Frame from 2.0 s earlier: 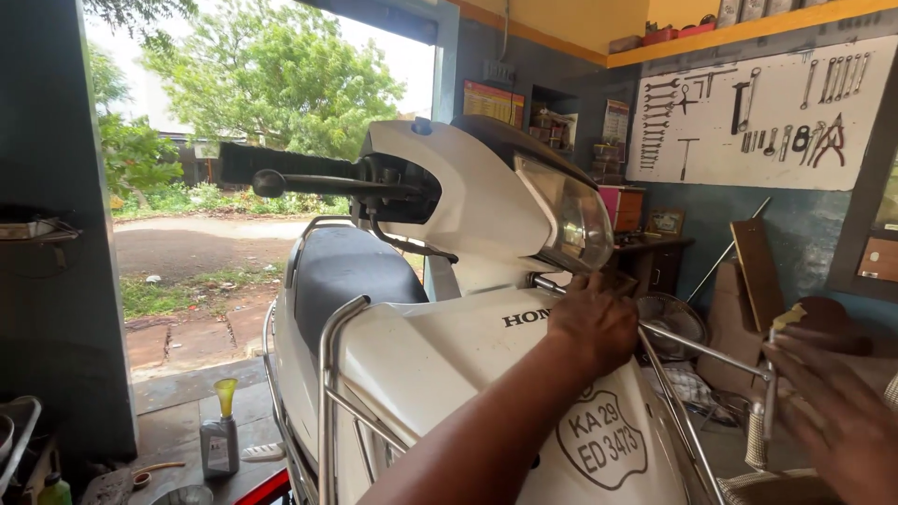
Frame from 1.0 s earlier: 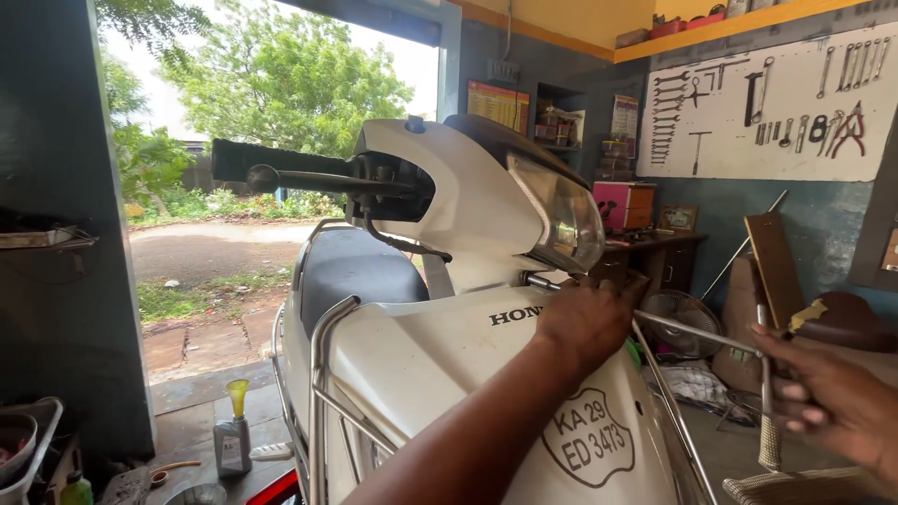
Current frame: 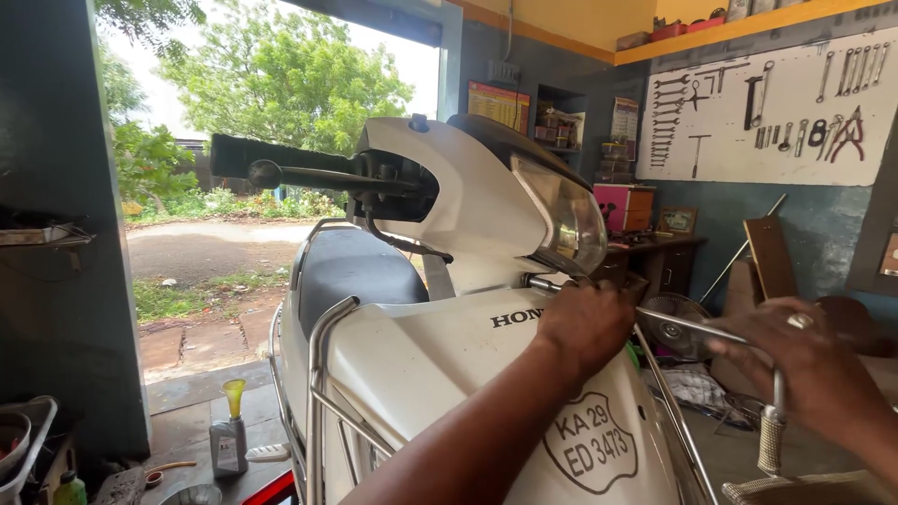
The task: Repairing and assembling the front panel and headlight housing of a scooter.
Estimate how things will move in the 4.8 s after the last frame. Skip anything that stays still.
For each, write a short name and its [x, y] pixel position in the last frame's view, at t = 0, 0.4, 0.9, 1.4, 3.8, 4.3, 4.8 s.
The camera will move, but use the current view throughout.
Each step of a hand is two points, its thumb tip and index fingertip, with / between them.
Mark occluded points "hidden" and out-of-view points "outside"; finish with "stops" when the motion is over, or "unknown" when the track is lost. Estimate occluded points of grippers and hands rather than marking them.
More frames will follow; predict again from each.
metal T-handle socket wrench: [685, 323] [680, 323] [658, 330] [651, 327] hidden hidden hidden
scooter handlebar with headlight housing: [474, 194] [474, 194] [474, 194] [467, 196] [447, 211] stops
left hand: [613, 320]/[611, 306] [611, 314]/[612, 301] [437, 100]/[408, 103] [401, 131]/[355, 123] [284, 238]/[285, 231] [275, 239]/[288, 232] [275, 244]/[289, 228]
right hand: [798, 324]/[800, 343] [726, 325]/[724, 347] [704, 357]/[701, 354] [702, 364]/[701, 357] unknown

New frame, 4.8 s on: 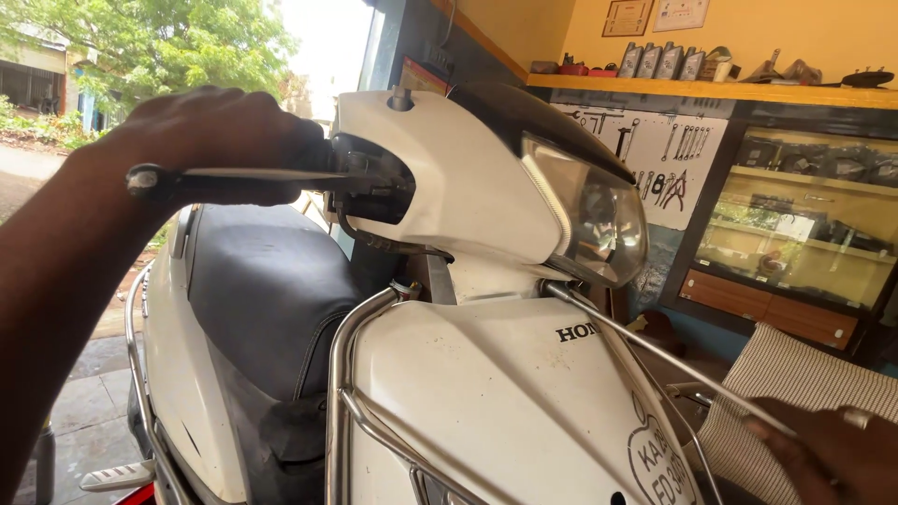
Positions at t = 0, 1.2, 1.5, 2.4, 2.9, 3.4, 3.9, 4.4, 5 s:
metal T-handle socket wrench: hidden [682, 351] [683, 360] [672, 348] [666, 343] [668, 341] [670, 338] [673, 332] [669, 341]
left hand: [281, 185]/[298, 164] [295, 157]/[290, 138] [311, 166]/[279, 158] [317, 180]/[288, 177] [322, 177]/[297, 180] stops

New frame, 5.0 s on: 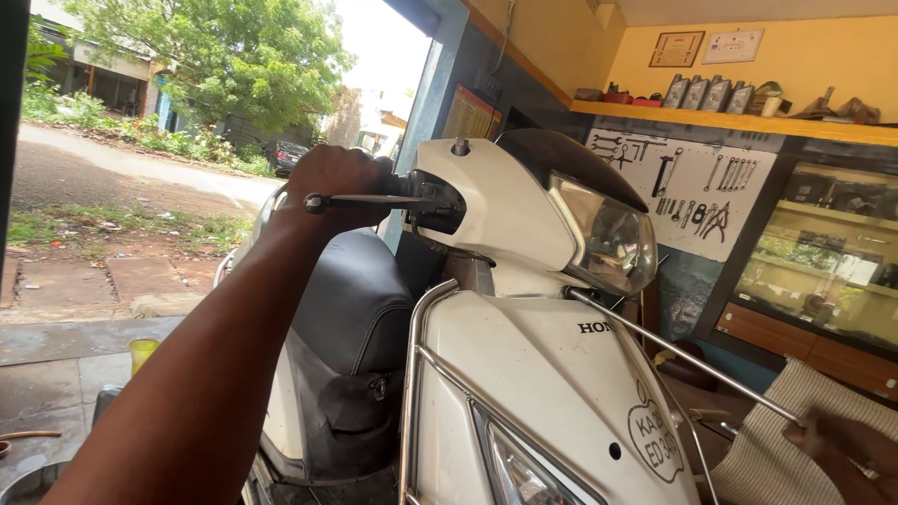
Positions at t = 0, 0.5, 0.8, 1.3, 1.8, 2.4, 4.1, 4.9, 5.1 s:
metal T-handle socket wrench: [695, 363] [684, 358] [687, 361] [686, 352] [684, 353] [689, 356] hidden [670, 358] [667, 355]
right hand: [800, 427]/[808, 404] [811, 403]/[797, 416] [804, 423]/[811, 413] [822, 403]/[825, 397] [798, 391]/[777, 442] [816, 395]/[847, 365] unknown

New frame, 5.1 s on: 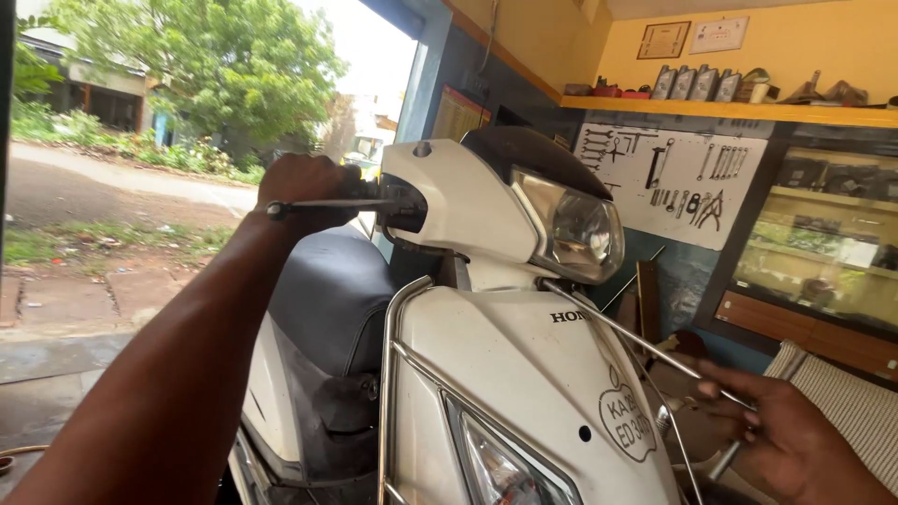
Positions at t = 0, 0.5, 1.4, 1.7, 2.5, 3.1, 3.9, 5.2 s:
right hand: [723, 369]/[698, 373] [795, 352]/[741, 333] [755, 352]/[715, 386] [802, 371]/[820, 374] [785, 398]/[807, 392] [759, 389]/[741, 433] [727, 384]/[724, 438] [766, 402]/[787, 362]

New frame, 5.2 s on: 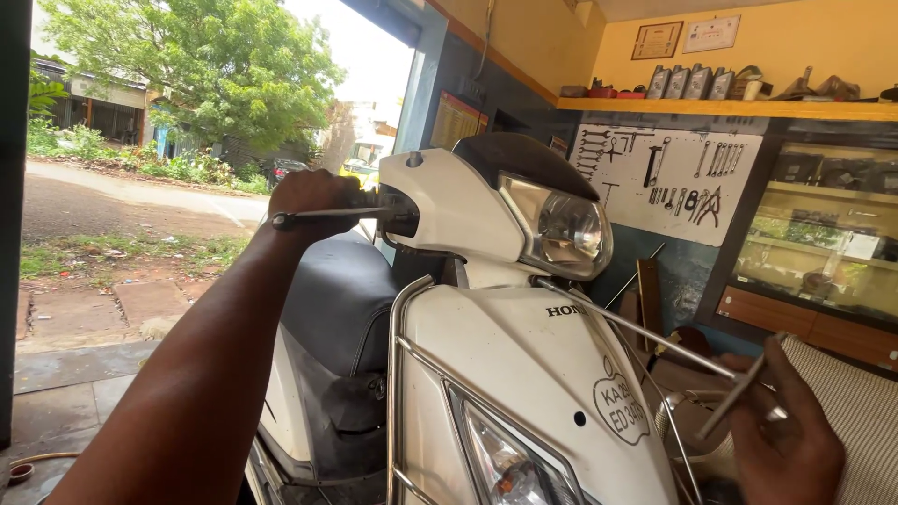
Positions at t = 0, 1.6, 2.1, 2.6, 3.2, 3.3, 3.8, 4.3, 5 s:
scooter handlebar with headlight housing: [488, 206] [490, 206] [493, 203] [501, 206] [531, 213] stops
left hand: [356, 203]/[345, 203] [356, 206]/[344, 201] [359, 203]/[349, 194] [350, 251]/[359, 184] [534, 306]/[521, 290] [548, 300]/[534, 284] [554, 294]/[549, 283] [540, 289]/[524, 288] [532, 284]/[523, 278]

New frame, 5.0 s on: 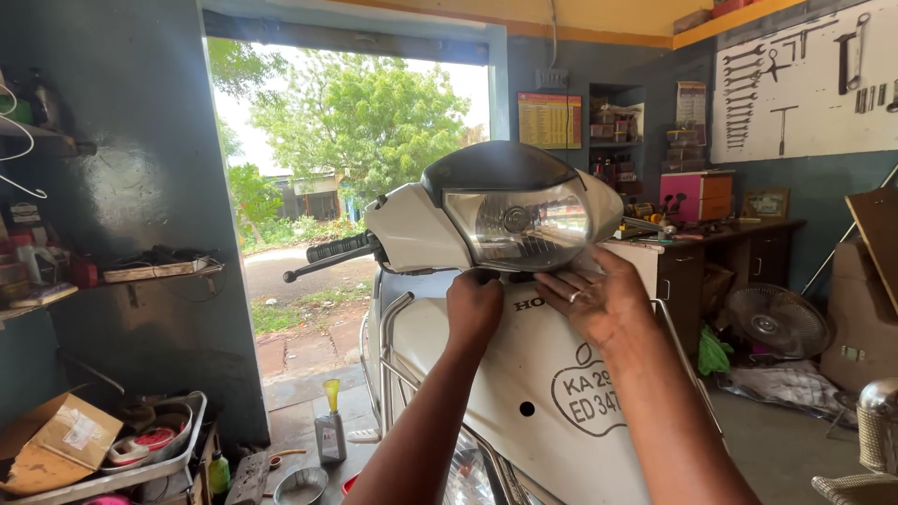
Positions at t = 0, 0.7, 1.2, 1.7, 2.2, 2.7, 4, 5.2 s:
left hand: [490, 284]/[493, 278] [499, 286]/[502, 270] [510, 285]/[512, 279] [497, 285]/[495, 285] [507, 285]/[499, 286] [515, 287]/[510, 285] [512, 297]/[509, 299] [500, 294]/[493, 195]
right hand: [594, 238]/[561, 261] [576, 254]/[565, 255] [565, 285]/[567, 280] [545, 281]/[539, 289] [547, 282]/[540, 282] [547, 284]/[542, 284] [541, 286]/[534, 284] [565, 285]/[561, 279]

